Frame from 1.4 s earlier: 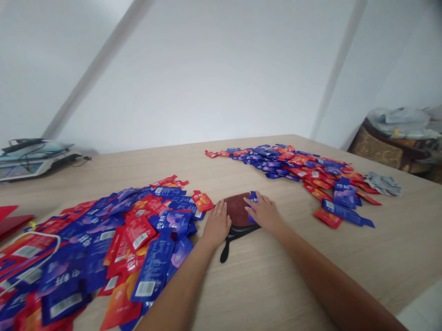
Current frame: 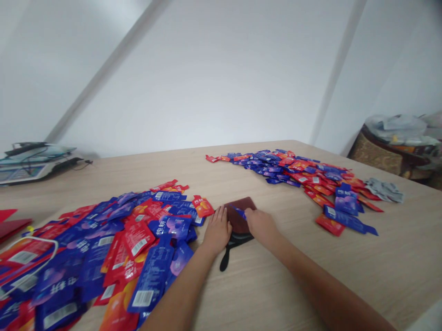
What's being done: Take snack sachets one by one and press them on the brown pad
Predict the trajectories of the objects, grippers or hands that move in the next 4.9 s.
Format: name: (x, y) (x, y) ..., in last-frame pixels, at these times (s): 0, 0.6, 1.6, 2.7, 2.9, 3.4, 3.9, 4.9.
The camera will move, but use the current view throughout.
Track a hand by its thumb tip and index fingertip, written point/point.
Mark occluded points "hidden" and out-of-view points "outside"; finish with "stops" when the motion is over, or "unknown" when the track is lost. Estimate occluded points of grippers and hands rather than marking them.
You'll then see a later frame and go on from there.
blue snack sachet: (242, 214) (239, 218) (238, 211) (239, 210) (246, 206) (259, 206) (249, 207) (231, 214)
right hand: (249, 215)/(247, 218) (243, 220)/(236, 211) (242, 217)/(236, 208) (242, 221)/(236, 212) (250, 217)/(242, 210) (265, 206)/(265, 190) (234, 233)/(239, 210) (235, 225)/(231, 214)

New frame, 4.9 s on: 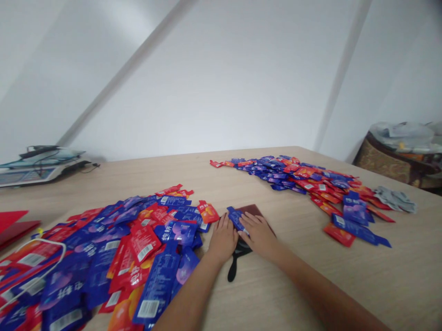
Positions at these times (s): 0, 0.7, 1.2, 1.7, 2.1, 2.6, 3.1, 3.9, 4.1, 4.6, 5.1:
blue snack sachet: (238, 221) (258, 215) hidden hidden hidden hidden hidden hidden hidden hidden hidden
blue snack sachet: hidden hidden hidden (278, 187) (272, 192) (272, 190) (264, 197) (272, 199) (278, 199) (249, 218) (254, 212)
left hand: (234, 231)/(234, 218) (235, 230)/(233, 216) (235, 231)/(233, 217) (235, 231)/(233, 216) (235, 230)/(234, 216) (234, 229)/(234, 216) (235, 230)/(234, 216) (241, 224)/(235, 213) stops
right hand: (242, 232)/(238, 220) (257, 211)/(254, 208) (277, 194)/(273, 186) (277, 190)/(277, 189) (270, 201)/(271, 194) (275, 202)/(277, 195) (264, 197)/(261, 195) (272, 209)/(269, 205) (278, 202)/(275, 202) (252, 217)/(247, 208) (253, 218)/(250, 208)

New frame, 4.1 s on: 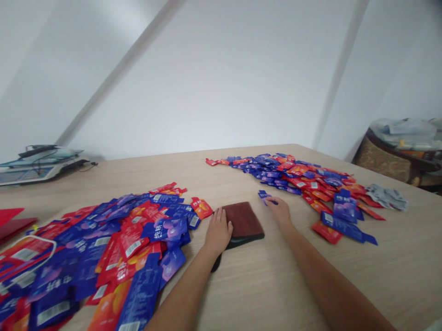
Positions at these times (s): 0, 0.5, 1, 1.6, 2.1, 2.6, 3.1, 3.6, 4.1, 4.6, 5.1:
blue snack sachet: (267, 198) (235, 217) (243, 211) (231, 215) (244, 210) (235, 218) (244, 210) (250, 205) (259, 208) (264, 208) (236, 219)
right hand: (267, 200)/(265, 200) (239, 216)/(235, 207) (242, 216)/(240, 207) (236, 219)/(228, 206) (248, 218)/(241, 212) (239, 217)/(232, 207) (247, 219)/(241, 212) (248, 212)/(238, 203) (259, 214)/(255, 209) (267, 203)/(266, 191) (237, 233)/(239, 222)

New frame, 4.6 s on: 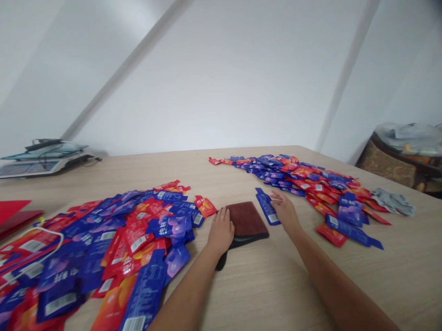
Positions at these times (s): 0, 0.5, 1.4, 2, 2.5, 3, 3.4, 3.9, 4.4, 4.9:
blue snack sachet: (268, 208) (240, 218) (243, 214) (240, 211) (244, 223) (240, 215) (237, 209) (236, 210) (242, 221) (233, 206)
right hand: (271, 202)/(270, 191) (241, 232)/(243, 221) (237, 227)/(241, 210) (240, 225)/(236, 212) (251, 241)/(241, 224) (241, 224)/(239, 211) (236, 217)/(236, 206) (235, 217)/(234, 206) (240, 236)/(240, 219) (232, 197)/(229, 189)

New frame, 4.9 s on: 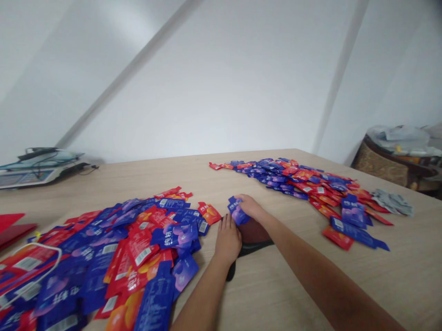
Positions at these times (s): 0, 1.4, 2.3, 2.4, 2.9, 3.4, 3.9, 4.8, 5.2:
blue snack sachet: hidden (270, 187) (250, 217) (249, 216) (247, 216) (248, 220) (255, 222) (243, 215) (247, 222)
right hand: (238, 202)/(233, 195) (273, 186)/(272, 182) (246, 232)/(244, 218) (243, 231)/(241, 217) (243, 230)/(239, 217) (243, 236)/(241, 219) (263, 214)/(258, 200) (243, 229)/(241, 216) (244, 237)/(243, 221)

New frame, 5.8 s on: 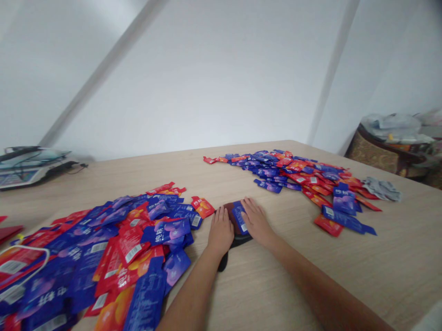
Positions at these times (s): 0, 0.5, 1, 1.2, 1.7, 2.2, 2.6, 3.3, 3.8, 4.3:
blue snack sachet: (240, 218) (253, 208) (247, 213) (250, 213) (242, 210) (249, 202) (237, 216) (240, 202) (128, 237) (128, 237)
blue snack sachet: (269, 186) (269, 186) (269, 186) (269, 186) (269, 186) (269, 186) (269, 186) (269, 186) (268, 186) (254, 196)
right hand: (242, 214)/(240, 202) (254, 214)/(250, 206) (253, 208)/(247, 198) (255, 207)/(252, 198) (245, 217)/(244, 205) (258, 206)/(253, 193) (241, 220)/(237, 210) (248, 200)/(241, 190) (256, 188)/(254, 179) (261, 200)/(256, 198)

